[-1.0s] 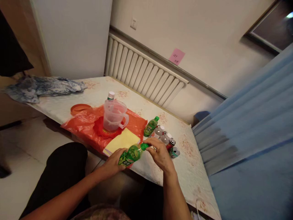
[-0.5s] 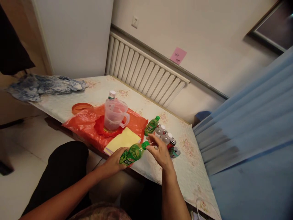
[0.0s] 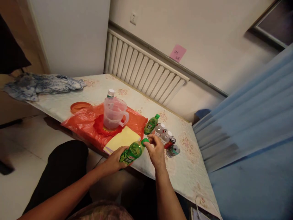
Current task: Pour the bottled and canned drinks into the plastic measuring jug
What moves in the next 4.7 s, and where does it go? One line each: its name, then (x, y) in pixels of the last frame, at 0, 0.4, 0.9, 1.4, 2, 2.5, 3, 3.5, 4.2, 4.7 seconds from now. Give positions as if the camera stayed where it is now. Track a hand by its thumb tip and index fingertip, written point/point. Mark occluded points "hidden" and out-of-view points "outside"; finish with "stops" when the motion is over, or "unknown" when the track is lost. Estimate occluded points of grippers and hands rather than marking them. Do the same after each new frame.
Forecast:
green tea bottle: (133, 152) (133, 148) (140, 148) (162, 152) (172, 149) stops
left hand: (126, 164)/(131, 148) (129, 159)/(133, 145) (136, 158)/(138, 144) (134, 144)/(134, 138) (129, 139)/(129, 137) stops
right hand: (145, 141)/(147, 136) (138, 153)/(143, 140) (134, 156)/(139, 147) (158, 153)/(162, 151) (169, 148)/(174, 148) (166, 149)/(172, 149) (163, 153)/(169, 153) stops

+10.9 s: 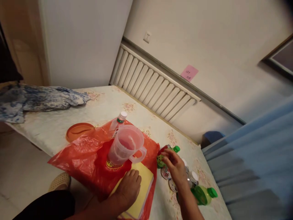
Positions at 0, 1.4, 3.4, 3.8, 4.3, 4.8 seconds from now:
clear water bottle with red and green label: (117, 125) (155, 133) (151, 180) (151, 182) (150, 180) (150, 167)
white bottle cap: (123, 115) (171, 124) hidden hidden hidden hidden
translucent plastic measuring jug: (125, 146) (125, 146) (125, 146) (125, 145) (130, 139) (163, 137)
left hand: (138, 185)/(139, 182) (141, 184)/(147, 178) (139, 194)/(142, 171) (137, 197)/(142, 173) (137, 197)/(141, 170) (139, 183)/(140, 159)
right hand: (164, 157)/(163, 151) (167, 123)/(166, 122) (145, 166)/(146, 167) (143, 155)/(140, 155) (150, 134)/(151, 140) (188, 135)/(187, 141)

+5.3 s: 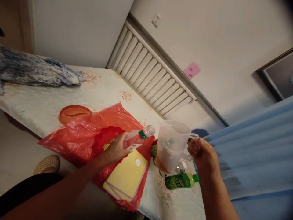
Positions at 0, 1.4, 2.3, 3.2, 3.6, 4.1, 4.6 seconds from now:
translucent plastic measuring jug: (171, 147) (176, 148) (178, 146) stops
right hand: (199, 138)/(195, 144) (193, 129)/(193, 138) (191, 126)/(188, 134) (189, 125)/(187, 133) stops

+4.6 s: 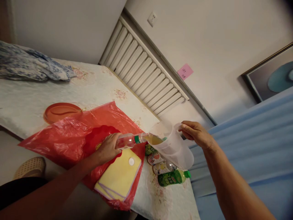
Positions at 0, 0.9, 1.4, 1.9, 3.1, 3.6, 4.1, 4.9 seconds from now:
clear water bottle with red and green label: (129, 141) (129, 140) (126, 137) hidden (142, 179) (144, 191) (143, 173) (143, 165)
white bottle cap: (131, 161) (131, 161) (131, 161) (131, 161) (131, 161) (131, 161) (149, 159) (163, 160)
translucent plastic measuring jug: (172, 145) (165, 146) (156, 136) (145, 123) (118, 133) stops
right hand: (180, 124)/(179, 132) (182, 130)/(181, 137) (178, 126)/(176, 134) (165, 123)/(165, 129) (146, 140)/(142, 138) unknown

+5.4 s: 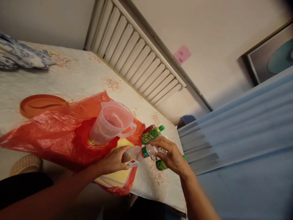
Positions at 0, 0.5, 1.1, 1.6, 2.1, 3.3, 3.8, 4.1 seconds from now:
clear water bottle with red and green label: (138, 154) (138, 153) (140, 154) (172, 174) (186, 182) (177, 174) stops
white bottle cap: (156, 149) (155, 146) (156, 147) (195, 170) (206, 180) (192, 170) stops
left hand: (128, 166)/(132, 148) (127, 165)/(132, 147) (129, 166)/(134, 146) (124, 157)/(127, 152) (124, 156)/(124, 154) (122, 156)/(123, 157) (121, 159)/(123, 161) (115, 168)/(117, 166)
right hand: (153, 152)/(149, 146) (152, 150)/(152, 137) (134, 163)/(139, 152) (172, 180)/(174, 171) (187, 185)/(189, 180) (184, 181)/(184, 177) (160, 191)/(157, 187) (154, 188)/(151, 184)

